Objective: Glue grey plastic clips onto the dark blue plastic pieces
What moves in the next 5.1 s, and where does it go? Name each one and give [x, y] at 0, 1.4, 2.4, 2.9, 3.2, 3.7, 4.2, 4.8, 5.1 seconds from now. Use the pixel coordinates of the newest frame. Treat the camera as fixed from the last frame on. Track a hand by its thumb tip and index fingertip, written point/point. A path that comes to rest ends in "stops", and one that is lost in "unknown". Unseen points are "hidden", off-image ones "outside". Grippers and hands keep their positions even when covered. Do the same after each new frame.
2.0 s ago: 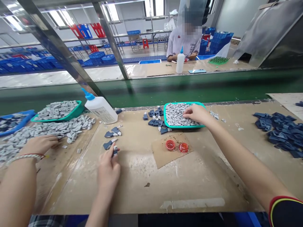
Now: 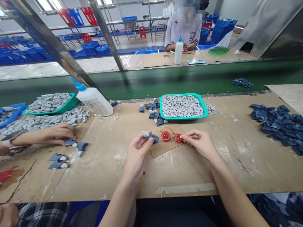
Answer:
dark blue plastic piece: [152, 137] [169, 147] [132, 135] [113, 128] stops
dark blue plastic piece: [142, 108] [142, 108] [142, 108] [138, 106] [134, 112] [130, 131] [143, 138] [149, 141] [157, 142]
grey plastic clip: [181, 137] [175, 147] hidden hidden hidden hidden hidden hidden hidden
grey plastic clip: hidden hidden hidden [194, 113] [200, 124] [194, 138] [191, 137] [181, 136] [183, 135]
left hand: [153, 138]/[151, 132] [175, 150]/[171, 142] [113, 137]/[124, 122] [142, 109]/[139, 107] [133, 114]/[135, 109] [132, 133]/[131, 126] [145, 141]/[140, 133] [150, 145]/[146, 137] [158, 145]/[153, 136]
right hand: [181, 137]/[185, 138] [172, 145]/[177, 143] [173, 103]/[173, 106] [194, 110]/[194, 113] [202, 121]/[201, 124] [193, 136]/[193, 133] [191, 135]/[192, 135] [181, 135]/[184, 136] [184, 135]/[185, 137]

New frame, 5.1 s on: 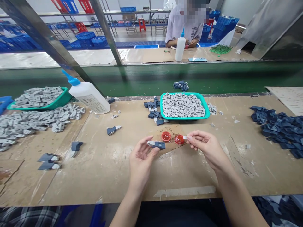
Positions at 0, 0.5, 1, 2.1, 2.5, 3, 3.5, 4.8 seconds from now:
dark blue plastic piece: [159, 145] [168, 147] [164, 141] hidden hidden hidden hidden [96, 138]
dark blue plastic piece: hidden hidden hidden hidden hidden hidden [145, 93] [173, 144]
grey plastic clip: [185, 137] [173, 147] [168, 143] hidden hidden hidden hidden hidden
grey plastic clip: hidden hidden hidden hidden [196, 125] [196, 132] [192, 136] [177, 146]
bunch of dark blue plastic pieces: [181, 85] [181, 85] [181, 85] [155, 80] [149, 87] [144, 104] [146, 106] [146, 106]
left hand: [158, 147]/[153, 138] [170, 151]/[166, 143] [170, 149]/[163, 131] [156, 90]/[153, 76] [151, 93]/[151, 88] [142, 99]/[144, 98] [148, 90]/[149, 88] [168, 144]/[167, 135]
right hand: [186, 137]/[187, 139] [174, 146]/[176, 147] [171, 139]/[170, 145] [181, 98]/[178, 100] [196, 123]/[194, 124] [199, 132]/[192, 126] [194, 138]/[190, 135] [179, 146]/[180, 149]

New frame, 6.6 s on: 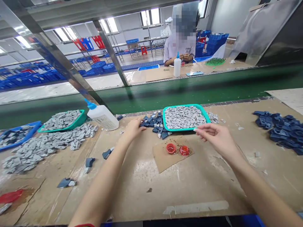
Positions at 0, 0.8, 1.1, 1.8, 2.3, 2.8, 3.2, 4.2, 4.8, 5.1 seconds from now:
dark blue plastic piece: [142, 124] [151, 150] [174, 156] [180, 160] [124, 146] [106, 143] stops
dark blue plastic piece: hidden [145, 119] [145, 119] [145, 119] [145, 119] [145, 119] [139, 114] [151, 149] [179, 155] [179, 158]
grey plastic clip: [195, 129] [189, 148] [188, 153] [185, 162] hidden hidden hidden hidden hidden hidden
grey plastic clip: hidden hidden hidden hidden hidden [184, 118] [196, 141] [186, 148] [186, 155] [184, 159]
left hand: [145, 128]/[145, 122] [156, 153]/[149, 146] [180, 161]/[168, 156] [187, 167]/[178, 160] [125, 151]/[125, 141] [137, 126]/[138, 121] [141, 119]/[140, 115] [152, 150]/[148, 140] [181, 159]/[177, 152] [181, 162]/[179, 156]
right hand: [195, 130]/[195, 130] [190, 147]/[191, 150] [189, 153]/[191, 155] [180, 161]/[185, 160] [180, 114]/[182, 115] [184, 118]/[183, 117] [195, 137]/[197, 141] [186, 147]/[189, 149] [187, 153]/[188, 156] [182, 156]/[188, 157]

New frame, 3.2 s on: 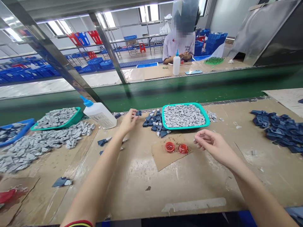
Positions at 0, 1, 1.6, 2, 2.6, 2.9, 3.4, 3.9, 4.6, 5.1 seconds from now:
dark blue plastic piece: [138, 113] [151, 148] [179, 154] [179, 157] [156, 150] [135, 155] [106, 135] [119, 137] stops
dark blue plastic piece: hidden hidden hidden hidden hidden hidden hidden hidden [143, 132] [167, 152]
grey plastic clip: [195, 140] [186, 147] [185, 154] [183, 157] hidden hidden hidden hidden hidden hidden
grey plastic clip: hidden hidden hidden hidden hidden hidden [184, 116] [195, 145] [186, 147] [190, 148]
left hand: [140, 117]/[139, 114] [151, 149]/[147, 139] [180, 158]/[176, 151] [180, 161]/[179, 155] [155, 149]/[156, 141] [135, 153]/[135, 146] [110, 148]/[107, 130] [147, 119]/[147, 115] [146, 136]/[140, 132] [169, 156]/[163, 149]
right hand: [195, 136]/[196, 140] [186, 146]/[188, 148] [187, 152]/[188, 154] [182, 155]/[187, 156] [181, 126]/[181, 130] [181, 122]/[181, 122] [185, 117]/[183, 116] [196, 143]/[199, 146] [186, 144]/[188, 147] [189, 145]/[191, 148]

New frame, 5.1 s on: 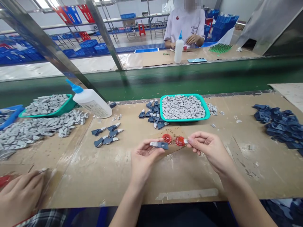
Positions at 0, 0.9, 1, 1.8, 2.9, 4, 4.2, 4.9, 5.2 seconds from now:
dark blue plastic piece: [161, 145] [162, 151] [156, 143] [85, 141] stops
dark blue plastic piece: [142, 114] [142, 114] [142, 114] [142, 114] [144, 134] [166, 146] [168, 149] [162, 149] [118, 144]
grey plastic clip: [186, 141] [172, 149] hidden hidden hidden hidden hidden hidden hidden
grey plastic clip: hidden hidden hidden hidden [187, 136] [179, 145] [174, 148] [167, 152] hidden
left hand: [164, 149]/[158, 142] [173, 153]/[167, 138] [160, 145]/[150, 129] [116, 129]/[117, 117] [141, 134]/[142, 127] [166, 148]/[164, 141] [170, 151]/[168, 142] [170, 157]/[164, 137] [123, 147]/[119, 132]
right hand: [186, 139]/[187, 141] [170, 146]/[174, 148] [176, 131]/[176, 135] [175, 108]/[175, 108] [187, 135]/[188, 137] [180, 145]/[183, 148] [174, 148]/[179, 152] [166, 149]/[175, 155] [178, 104]/[179, 105]

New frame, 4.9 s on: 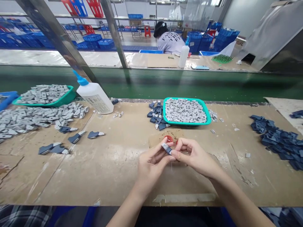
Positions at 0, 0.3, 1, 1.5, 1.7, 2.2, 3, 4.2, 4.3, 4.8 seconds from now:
dark blue plastic piece: [168, 149] [121, 140] [101, 134] stops
dark blue plastic piece: hidden hidden hidden [143, 116] [140, 120] [157, 135] [158, 145] [174, 151] [172, 147] [113, 133]
grey plastic clip: hidden hidden [189, 129] [186, 142] [184, 143] [189, 145] [186, 146] [178, 154] [174, 151] hidden
left hand: [174, 157]/[168, 138] [125, 145]/[122, 129] [138, 119]/[137, 113] [146, 118]/[147, 118] [142, 120]/[143, 119] [158, 139]/[158, 132] [161, 142]/[161, 138] [174, 154]/[173, 137] [176, 153]/[172, 133] [114, 138]/[118, 126]
right hand: [171, 149]/[179, 156] [182, 107]/[183, 108] [189, 129]/[189, 129] [187, 142]/[187, 144] [185, 142]/[186, 145] [190, 145]/[190, 147] [188, 147]/[189, 149] [174, 153]/[179, 154] [173, 152]/[177, 156] [186, 109]/[188, 109]

